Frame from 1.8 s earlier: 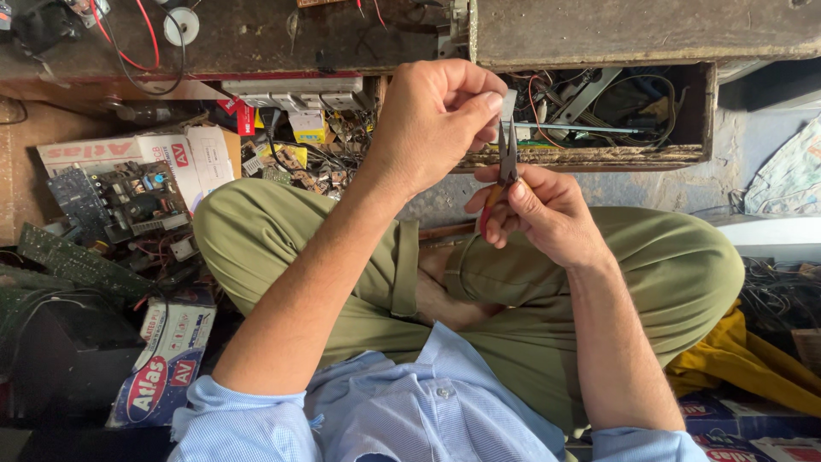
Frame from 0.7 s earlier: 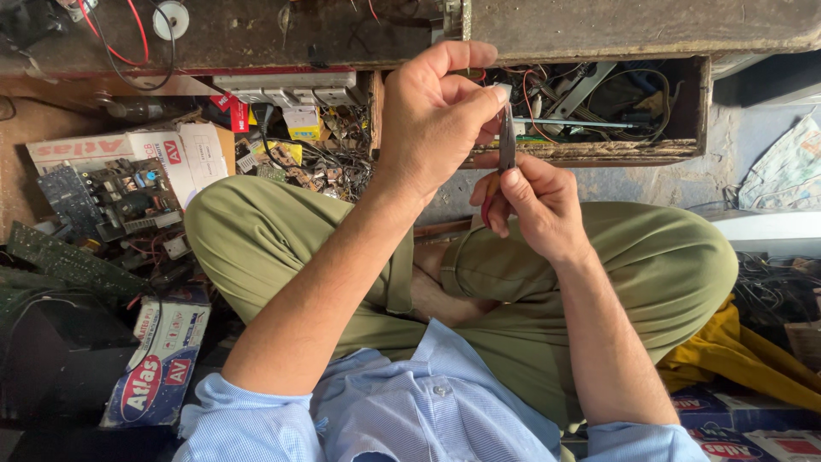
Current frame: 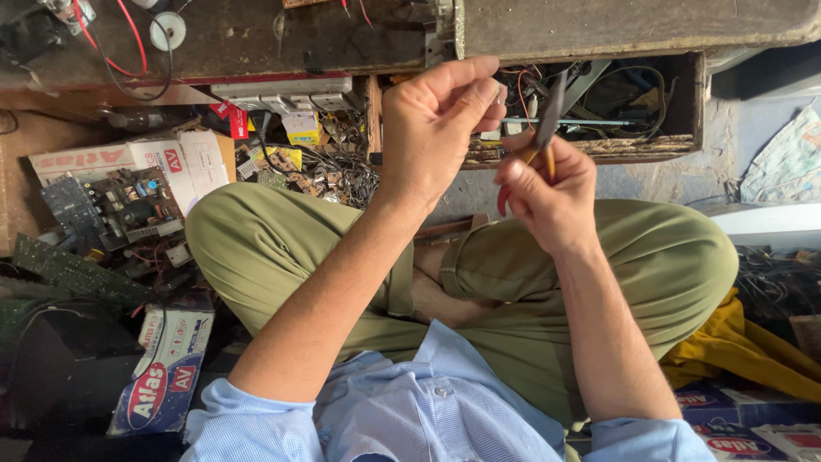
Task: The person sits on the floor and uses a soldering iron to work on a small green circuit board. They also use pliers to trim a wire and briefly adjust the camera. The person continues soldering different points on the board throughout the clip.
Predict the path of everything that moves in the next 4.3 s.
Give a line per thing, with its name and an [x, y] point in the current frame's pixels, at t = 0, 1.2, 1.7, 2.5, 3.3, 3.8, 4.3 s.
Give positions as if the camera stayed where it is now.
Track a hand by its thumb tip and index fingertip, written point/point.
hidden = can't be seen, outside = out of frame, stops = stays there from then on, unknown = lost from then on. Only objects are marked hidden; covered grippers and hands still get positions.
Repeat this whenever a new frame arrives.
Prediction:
long-nose pliers with red and yellow handles: [539, 145] [547, 145] [514, 160] [513, 170] [533, 169] [521, 171] [550, 149]
left hand: [491, 82]/[495, 62] [513, 92]/[517, 79] [499, 63]/[506, 59] [508, 98]/[510, 45] [510, 77]/[494, 14] [522, 98]/[515, 31] [509, 85]/[499, 31]
right hand: [510, 165]/[509, 146] [522, 147]/[520, 132] [532, 159]/[494, 167] [527, 174]/[489, 176] [531, 176]/[506, 171] [525, 177]/[500, 180] [527, 173]/[517, 154]

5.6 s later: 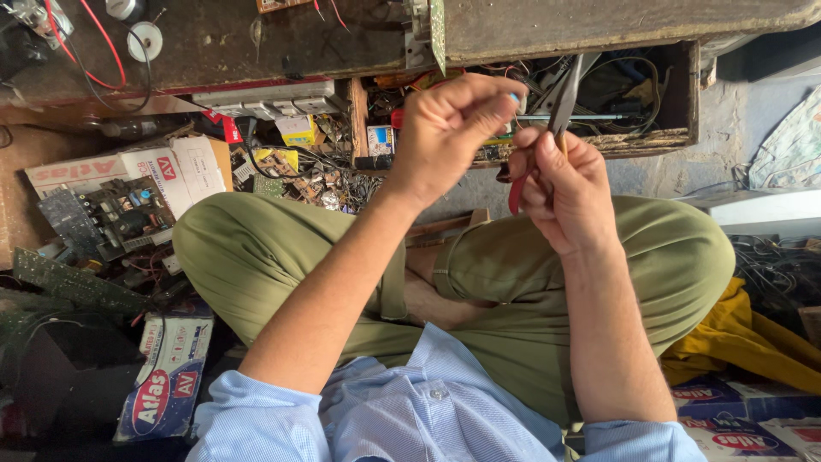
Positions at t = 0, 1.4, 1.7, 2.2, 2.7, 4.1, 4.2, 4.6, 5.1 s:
long-nose pliers with red and yellow handles: [554, 131] [505, 166] [507, 167] [510, 169] [515, 166] [560, 137] [560, 137] [519, 167] [508, 172]
small blue electronic component: [516, 98] [497, 87] [501, 89] [503, 93] [508, 94] [534, 136] [533, 135] [502, 92] [500, 101]
left hand: [511, 107]/[522, 95] [490, 88]/[507, 84] [491, 90]/[511, 89] [496, 94]/[514, 98] [502, 94]/[518, 99] [528, 137]/[542, 133] [526, 135]/[541, 133] [493, 93]/[512, 83] [491, 87]/[496, 97]
right hand: [549, 139]/[526, 144] [522, 166]/[483, 176] [525, 166]/[484, 176] [526, 166]/[486, 177] [527, 164]/[498, 187] [547, 145]/[540, 159] [549, 142]/[540, 156] [535, 163]/[494, 173] [524, 166]/[486, 185]

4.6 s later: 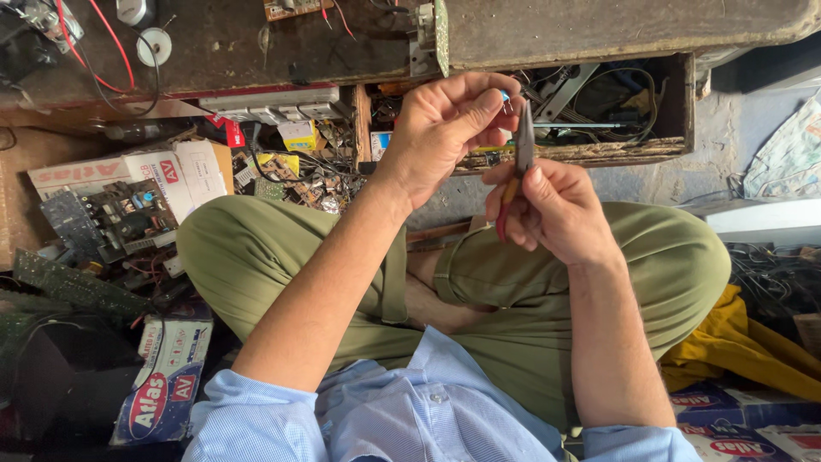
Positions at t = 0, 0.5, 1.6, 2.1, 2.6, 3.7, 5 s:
long-nose pliers with red and yellow handles: [521, 171] [511, 176] [557, 99] stops
small blue electronic component: [504, 96] [502, 106] [514, 120] [548, 114] [543, 112] hidden [531, 54]
small green and brown circuit board: [437, 35] [437, 35] [437, 35] [437, 35] [437, 35] [454, 23] [460, 38]
left hand: [496, 98]/[514, 88] [494, 91]/[499, 102] [505, 119]/[510, 122] [411, 71]/[449, 105] [430, 55]/[441, 60] [444, 69]/[451, 69] [454, 90]/[453, 72]
right hand: [537, 167]/[496, 177] [526, 170]/[488, 189] [519, 132]/[527, 118] [547, 119]/[553, 100] [547, 119]/[553, 110] [523, 74]/[526, 64] [537, 59]/[545, 45]

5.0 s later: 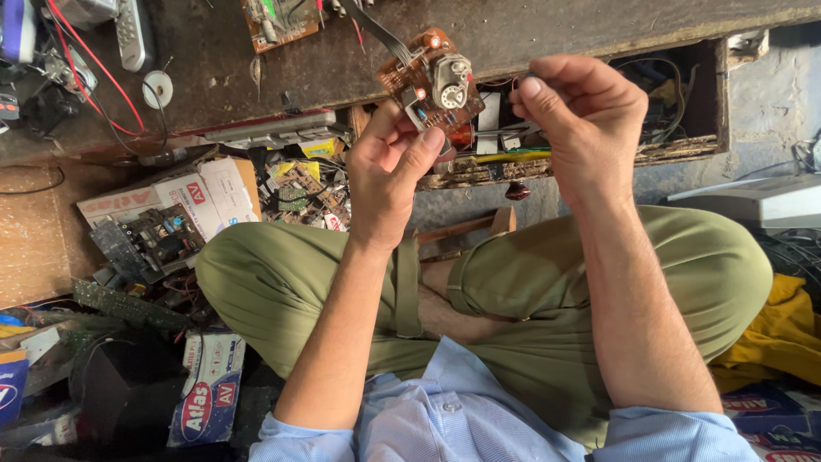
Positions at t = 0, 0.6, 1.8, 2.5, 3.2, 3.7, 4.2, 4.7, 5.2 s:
small blue electronic component: [521, 80] [514, 82] [495, 100] [496, 102] [490, 106] [481, 108] [480, 112] [477, 113] [473, 114]
small green and brown circuit board: [432, 87] [437, 90] [446, 99] [451, 104] [445, 106] [438, 105] [436, 107] [440, 108] [441, 102]
left hand: [435, 133]/[436, 111] [437, 135]/[441, 105] [454, 148]/[451, 111] [463, 153]/[458, 117] [457, 158]/[452, 115] [450, 156]/[446, 120] [448, 161]/[444, 121] [453, 166]/[445, 118] [456, 163]/[446, 116]
right hand: [528, 84]/[535, 69] [518, 87]/[519, 72] [506, 102]/[544, 98] [507, 107]/[543, 125] [496, 113]/[536, 129] [488, 114]/[532, 134] [488, 118]/[526, 138] [488, 116]/[526, 136] [490, 108]/[531, 126]

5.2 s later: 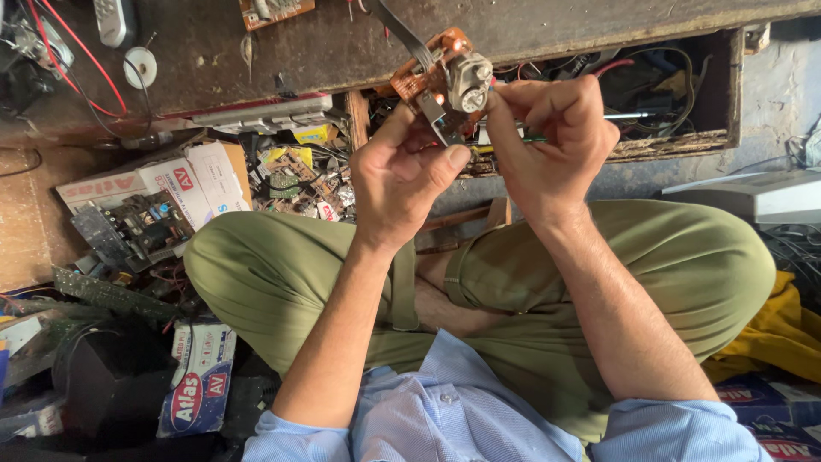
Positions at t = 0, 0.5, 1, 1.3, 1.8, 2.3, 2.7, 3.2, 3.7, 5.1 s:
small blue electronic component: [477, 101] [473, 102] [462, 101] [463, 101] [463, 101] [464, 102] [461, 103] [423, 83] hidden hidden
small green and brown circuit board: [444, 87] [455, 101] [479, 101] [476, 99] [478, 98] [479, 94] [476, 94] [456, 97] [405, 53] [428, 80]
left hand: [457, 153]/[448, 102] [387, 114]/[438, 111] [405, 112]/[445, 108] [443, 137]/[433, 91] [446, 132]/[442, 91] [472, 148]/[451, 104] [469, 148]/[449, 107] [424, 123]/[417, 78] [338, 41]/[365, 45] [381, 68]/[411, 57]
right hand: [495, 95]/[538, 116] [490, 150]/[518, 60] [453, 166]/[513, 44] [454, 151]/[515, 46] [453, 147]/[515, 45] [458, 154]/[518, 47] [456, 158]/[511, 47] [459, 170]/[525, 39] [636, 75]/[674, 42] [430, 91]/[431, 96]

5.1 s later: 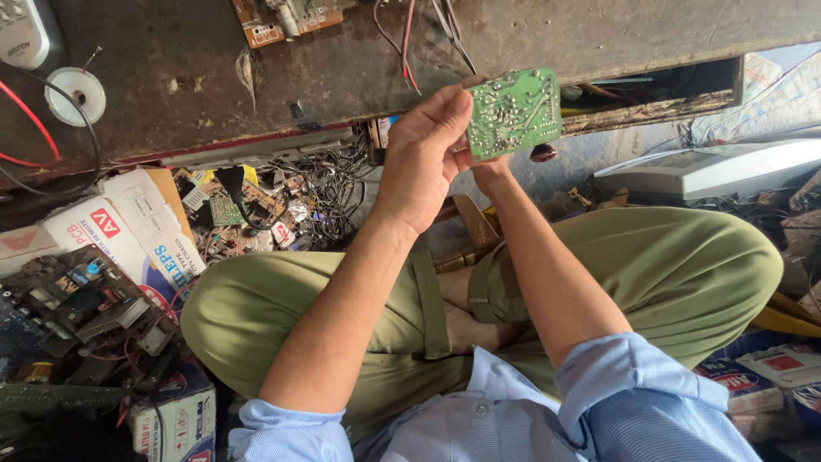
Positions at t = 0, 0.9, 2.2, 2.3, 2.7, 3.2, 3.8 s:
small blue electronic component: hidden [516, 110] [493, 91] stops
small green and brown circuit board: [513, 113] [528, 130] [514, 122] stops
yellow soldering iron: hidden hidden hidden hidden [791, 77] [772, 95] [723, 79]
left hand: [460, 101]/[486, 87] [510, 145]/[511, 98] [480, 117]/[493, 88] stops
right hand: [454, 110]/[450, 113] outside outside outside outside outside/[802, 93] [756, 88]/[737, 72]

